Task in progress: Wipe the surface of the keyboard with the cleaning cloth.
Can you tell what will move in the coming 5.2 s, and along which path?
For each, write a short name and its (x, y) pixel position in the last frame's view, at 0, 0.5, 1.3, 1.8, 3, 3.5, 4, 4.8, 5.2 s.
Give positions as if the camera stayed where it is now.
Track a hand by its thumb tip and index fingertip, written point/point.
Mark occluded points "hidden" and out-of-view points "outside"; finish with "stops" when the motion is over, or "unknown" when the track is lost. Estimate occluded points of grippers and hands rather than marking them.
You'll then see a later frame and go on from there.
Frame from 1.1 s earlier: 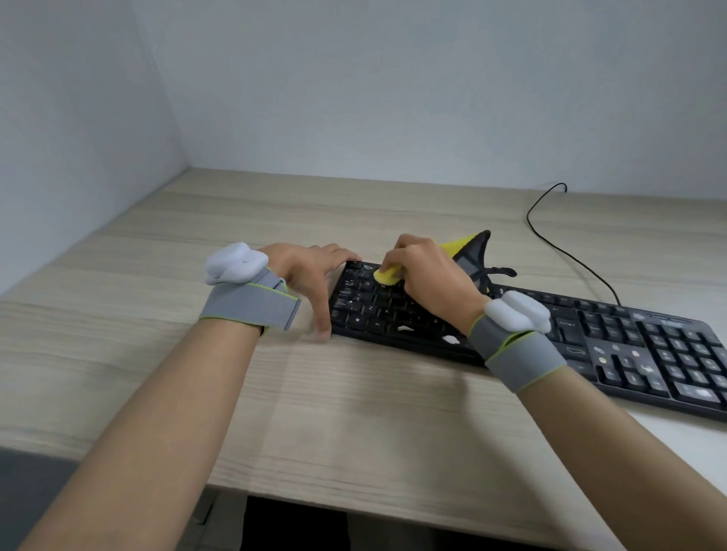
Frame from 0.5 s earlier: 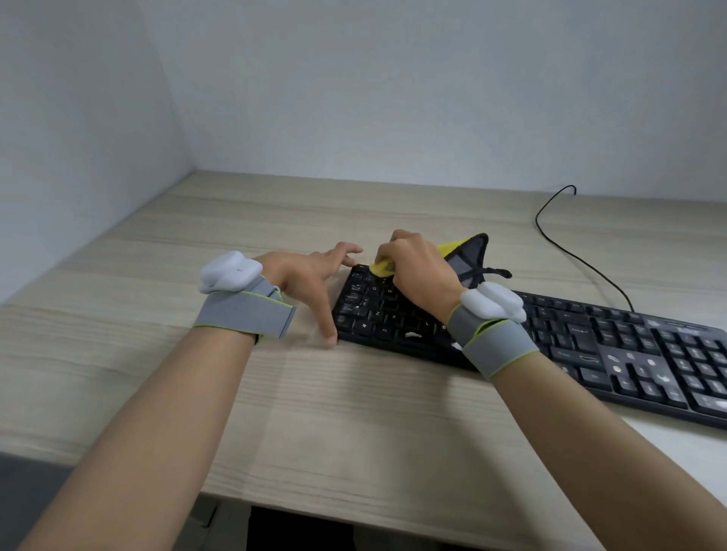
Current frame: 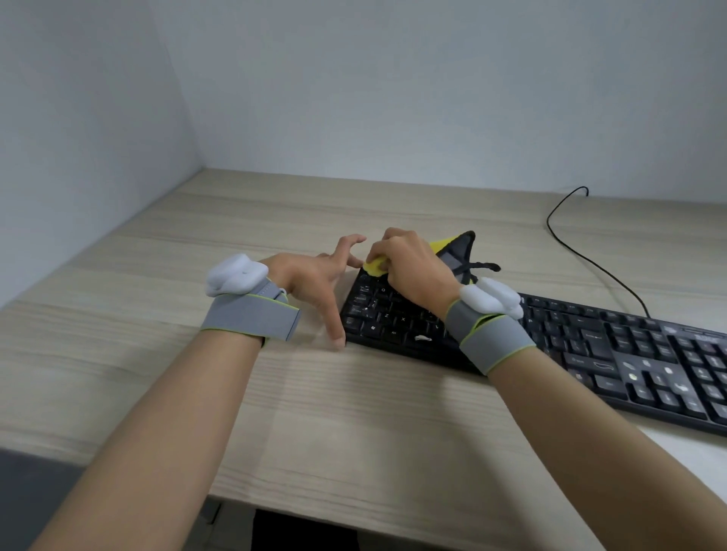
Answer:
yellow and gray cleaning cloth: (448, 253) (442, 251) (454, 253) (436, 257) (447, 256) (435, 259) (430, 262) (405, 261) (396, 262)
right hand: (396, 259)/(370, 255) (392, 261)/(366, 260) (410, 269)/(379, 272) (400, 293)/(369, 298) (409, 288)/(375, 296) (404, 302)/(370, 312) (406, 298)/(367, 308) (363, 290)/(338, 291) (373, 299)/(337, 303)

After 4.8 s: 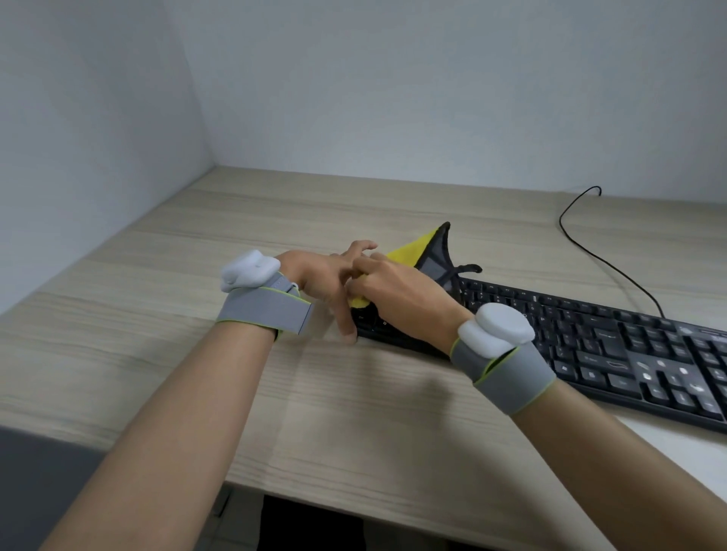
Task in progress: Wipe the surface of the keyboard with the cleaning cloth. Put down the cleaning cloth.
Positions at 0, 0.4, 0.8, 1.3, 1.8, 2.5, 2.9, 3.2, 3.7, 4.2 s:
yellow and gray cleaning cloth: (417, 257) (408, 258) (412, 259) (423, 267) (439, 270) (336, 288) (327, 291) (297, 275) (260, 268) (279, 261)
left hand: (350, 340)/(378, 243) (350, 343)/(373, 242) (354, 339)/(373, 240) (354, 336)/(373, 242) (355, 335)/(375, 244) (316, 274)/(296, 213) (298, 280)/(299, 249) (254, 271)/(250, 242) (236, 252)/(207, 249) (285, 260)/(290, 241)
right hand: (375, 285)/(350, 286) (385, 294)/(349, 297) (390, 297)/(353, 307) (399, 303)/(362, 307) (406, 306)/(369, 307) (299, 222)/(300, 227) (305, 283)/(306, 248) (335, 235)/(320, 200) (281, 236)/(274, 207) (287, 234)/(277, 221)

